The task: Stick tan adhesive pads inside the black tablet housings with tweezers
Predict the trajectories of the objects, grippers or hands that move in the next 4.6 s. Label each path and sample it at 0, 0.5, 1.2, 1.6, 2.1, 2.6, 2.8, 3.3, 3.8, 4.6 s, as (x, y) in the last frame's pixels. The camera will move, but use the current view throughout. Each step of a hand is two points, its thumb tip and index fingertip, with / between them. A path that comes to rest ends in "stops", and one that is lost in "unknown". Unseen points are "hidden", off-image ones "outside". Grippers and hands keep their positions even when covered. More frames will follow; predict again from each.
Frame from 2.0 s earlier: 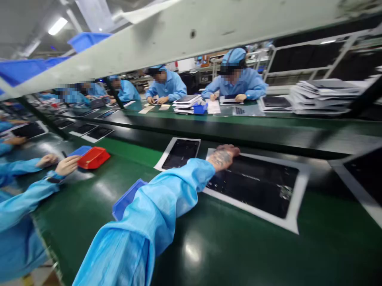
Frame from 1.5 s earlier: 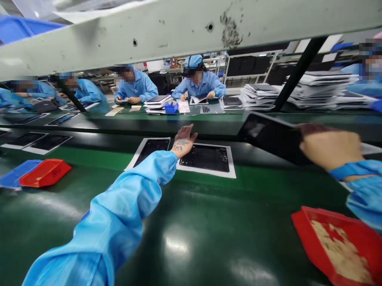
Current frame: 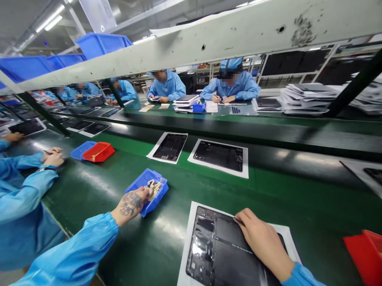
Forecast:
black tweezers: hidden hidden (297, 278) outside outside outside outside outside outside outside
small tan-backed adhesive pad with black lead: hidden hidden (239, 234) outside outside outside outside outside outside outside
left hand: (145, 195)/(148, 197) (143, 189)/(143, 193) (223, 236)/(238, 231) outside outside outside outside outside outside outside
right hand: (241, 219)/(238, 222) (238, 218)/(237, 221) (263, 264)/(254, 260) outside outside outside outside outside outside outside

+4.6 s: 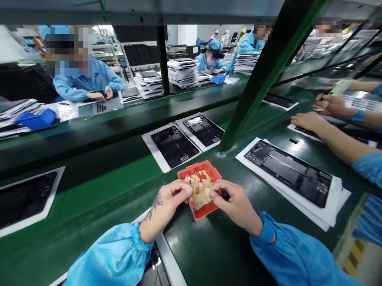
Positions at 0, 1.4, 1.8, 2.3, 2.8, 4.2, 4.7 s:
black tweezers: (224, 194) hidden outside outside hidden (82, 242) (84, 244)
small tan-backed adhesive pad with black lead: (196, 191) outside outside outside hidden (57, 274) (58, 276)
left hand: (193, 189)/(193, 198) outside/(18, 283) outside/(20, 278) outside/(15, 285) outside/(26, 264) outside/(65, 279) outside/(63, 283)

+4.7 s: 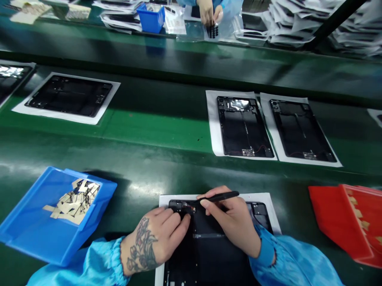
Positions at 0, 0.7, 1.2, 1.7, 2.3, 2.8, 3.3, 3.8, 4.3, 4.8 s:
black tweezers: (215, 198) (215, 197) (216, 197) (226, 197) (222, 199) (220, 197) (221, 199) (235, 203) (221, 215) (221, 228)
left hand: (180, 225)/(191, 216) (181, 224)/(190, 215) (185, 219)/(189, 204) (183, 218)/(187, 203) (181, 218)/(186, 202) (182, 219)/(186, 203) (184, 218)/(188, 204) (187, 221)/(197, 203) (184, 223)/(195, 208) (187, 222)/(194, 211)
right hand: (203, 200)/(203, 199) (204, 199)/(205, 198) (204, 198)/(205, 197) (206, 199)/(207, 199) (207, 199)/(209, 199) (207, 196)/(209, 197) (208, 198)/(209, 199) (215, 201)/(217, 200) (203, 212)/(206, 210) (202, 220)/(198, 219)

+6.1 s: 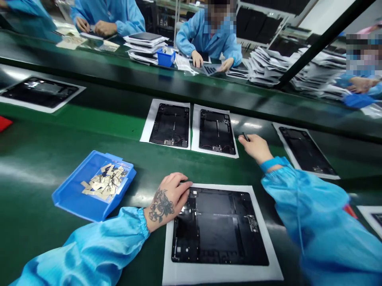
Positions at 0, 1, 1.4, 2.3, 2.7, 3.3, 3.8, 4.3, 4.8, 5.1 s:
black tablet housing on white sheet: (217, 226) (225, 227) (221, 148) (193, 125) stops
black tablet housing on white sheet: (216, 132) (263, 134) (266, 150) (280, 212) (213, 218) (209, 223) stops
black tweezers: (246, 137) hidden hidden hidden hidden hidden hidden hidden hidden (357, 257)
small tan-backed adhesive pad with black lead: hidden hidden hidden hidden hidden hidden hidden (103, 172) (249, 227) (314, 240)
left hand: (187, 190)/(193, 184) (200, 184)/(197, 187) (212, 121)/(210, 123) (217, 181)/(244, 206) (163, 246)/(163, 234) (106, 183)/(107, 185) (115, 179)/(110, 182) (98, 167)/(95, 171) (253, 212)/(242, 218) (339, 230)/(321, 235)
right hand: (239, 139)/(240, 143) (281, 120)/(283, 121) unknown

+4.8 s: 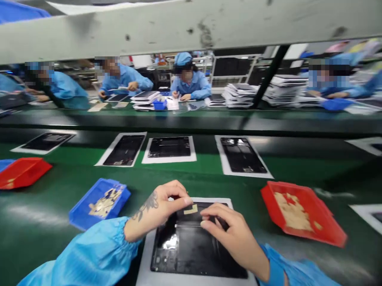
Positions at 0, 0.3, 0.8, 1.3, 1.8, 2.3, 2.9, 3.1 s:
black tweezers: hidden (284, 232) (342, 240) (347, 234) (347, 235) (371, 234) (364, 234) (363, 233)
small tan-backed adhesive pad with black lead: (191, 210) (248, 220) (298, 220) (313, 216) (313, 218) (316, 208) (318, 212) (319, 211)
left hand: (191, 198)/(189, 206) (255, 206)/(251, 215) (308, 216)/(296, 216) (322, 217)/(306, 216) (321, 221)/(306, 219) (303, 204)/(293, 209) (306, 206)/(309, 207) (308, 206)/(314, 208)
right hand: (203, 220)/(202, 219) (255, 221)/(253, 227) (302, 222)/(300, 228) (316, 219)/(320, 225) (318, 221)/(320, 224) (344, 216)/(339, 219) (336, 217)/(332, 224) (336, 217)/(333, 225)

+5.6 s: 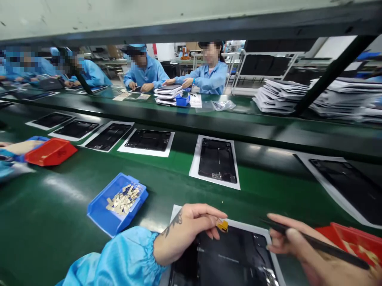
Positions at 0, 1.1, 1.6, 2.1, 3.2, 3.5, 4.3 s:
black tweezers: (313, 242) (252, 272) (268, 224) (218, 207) (215, 215) stops
small tan-backed adhesive pad with black lead: (222, 226) (221, 228) (233, 224) (198, 219) (194, 221) stops
left hand: (221, 219)/(228, 218) (217, 224)/(227, 224) (189, 217)/(195, 207) (187, 222)/(193, 222) (188, 234)/(196, 231) stops
right hand: (274, 226)/(266, 215) (240, 259)/(231, 249) (252, 220)/(254, 219) (213, 202)/(217, 207) (204, 213)/(208, 217) stops

